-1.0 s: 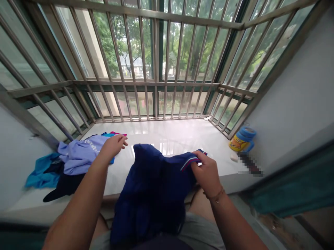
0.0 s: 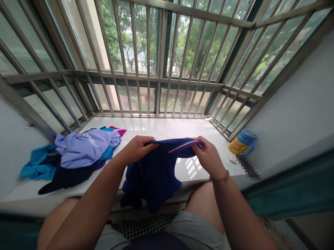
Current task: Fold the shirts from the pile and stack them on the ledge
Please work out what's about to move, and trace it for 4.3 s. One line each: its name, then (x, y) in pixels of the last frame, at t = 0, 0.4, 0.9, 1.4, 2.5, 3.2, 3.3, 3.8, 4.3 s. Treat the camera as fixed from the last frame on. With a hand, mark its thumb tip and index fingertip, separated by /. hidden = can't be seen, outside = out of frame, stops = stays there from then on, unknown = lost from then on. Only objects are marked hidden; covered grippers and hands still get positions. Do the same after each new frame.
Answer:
royal blue polo shirt: (154, 170) (175, 172) (156, 133) (136, 162) (158, 170) (164, 170) (165, 169) (160, 169) (159, 172)
left hand: (159, 146)/(156, 150) (141, 163)/(144, 163) (92, 90)/(92, 85) (149, 207)/(154, 200) (130, 164)/(121, 160) (163, 148)/(160, 141) stops
right hand: (191, 142)/(192, 147) (220, 126)/(220, 131) (232, 79)/(235, 82) unknown

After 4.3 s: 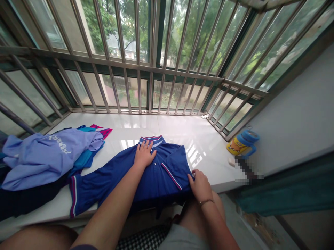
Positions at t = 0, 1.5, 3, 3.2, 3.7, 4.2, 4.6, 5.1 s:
royal blue polo shirt: (151, 179) (152, 179) (155, 177) (151, 178) (148, 178) (156, 179) (155, 180) (158, 176)
right hand: (190, 174)/(192, 173) (184, 172)/(186, 165) (163, 150)/(167, 142) (159, 154)/(163, 146) (159, 153)/(164, 146) (159, 153)/(164, 146) (159, 153)/(163, 146) (131, 163)/(135, 156)

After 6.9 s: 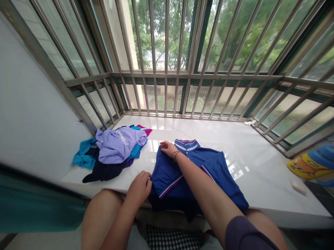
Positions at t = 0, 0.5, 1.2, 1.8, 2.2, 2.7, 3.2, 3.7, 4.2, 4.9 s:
royal blue polo shirt: (188, 181) (193, 180) (191, 178) (183, 176) (184, 176) (186, 177) (184, 177) (185, 175) (187, 172) (186, 178)
left hand: (149, 180)/(153, 178) (166, 159)/(164, 151) (160, 152)/(157, 145) (161, 143)/(158, 138) (178, 138)/(175, 137) (170, 149)/(176, 149) (160, 144)/(163, 139) (163, 134)/(160, 133) (154, 147)/(154, 145) (143, 199)/(138, 197)
right hand: (161, 150)/(160, 145) (175, 171)/(174, 161) (175, 172)/(177, 161) (177, 153)/(178, 146) (194, 138)/(198, 137) (204, 154)/(197, 151) (218, 151)/(215, 146) (218, 140)/(217, 139) (233, 153)/(231, 151) (230, 211)/(234, 208)

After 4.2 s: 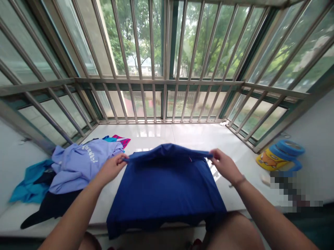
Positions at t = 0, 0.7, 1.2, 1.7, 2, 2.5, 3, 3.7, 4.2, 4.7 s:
royal blue polo shirt: (166, 184) (167, 190) (168, 215) (170, 225) (168, 212) (170, 175) (170, 177) (169, 179) (170, 181) (170, 189)
left hand: (129, 161)/(129, 158) (115, 229)/(111, 226) (104, 234)/(106, 235) outside (87, 232)/(93, 232) (137, 155)/(138, 156) (138, 167)/(137, 163) (119, 203)/(130, 186) (122, 207)/(127, 206) (143, 180)/(146, 174)
right hand: (209, 157)/(208, 155) (212, 218)/(216, 213) (238, 231)/(230, 231) outside (258, 235)/(252, 232) (208, 159)/(207, 153) (201, 168)/(200, 165) (221, 196)/(214, 194) (218, 194)/(212, 193) (204, 182)/(201, 172)

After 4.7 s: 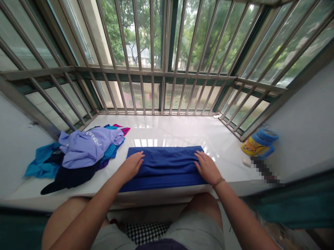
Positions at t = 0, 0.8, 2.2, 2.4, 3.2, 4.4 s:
royal blue polo shirt: (166, 167) (163, 167) (176, 164) (192, 165) (171, 169) (176, 168)
left hand: (143, 160)/(146, 156) (128, 154)/(128, 147) (125, 165)/(121, 165) (143, 177)/(143, 176) (154, 169)/(154, 173) (145, 175)/(147, 169)
right hand: (195, 162)/(193, 155) (197, 157)/(197, 148) (215, 160)/(217, 167) (231, 153)/(230, 159) (156, 186)/(152, 178) (151, 188)/(151, 170)

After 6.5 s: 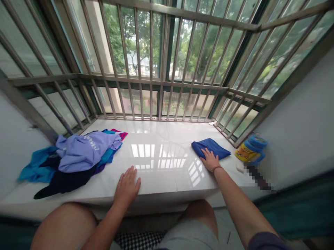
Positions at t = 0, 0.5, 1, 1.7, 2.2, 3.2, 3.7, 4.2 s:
lavender shirt with white lettering: (86, 150) (86, 150) (95, 153) (136, 185) (129, 192) (136, 219) outside (160, 219)
left hand: (138, 178)/(137, 170) (126, 172)/(128, 166) (118, 171)/(119, 174) (112, 183)/(105, 176) (113, 175)/(113, 177) (125, 176)/(126, 170) (147, 247)/(143, 242) outside/(153, 220)
right hand: (202, 157)/(202, 150) (199, 174)/(200, 168) (184, 218)/(180, 207) (163, 205)/(158, 197) (145, 193)/(139, 183) outside (150, 246)/(139, 223) (178, 192)/(176, 197)

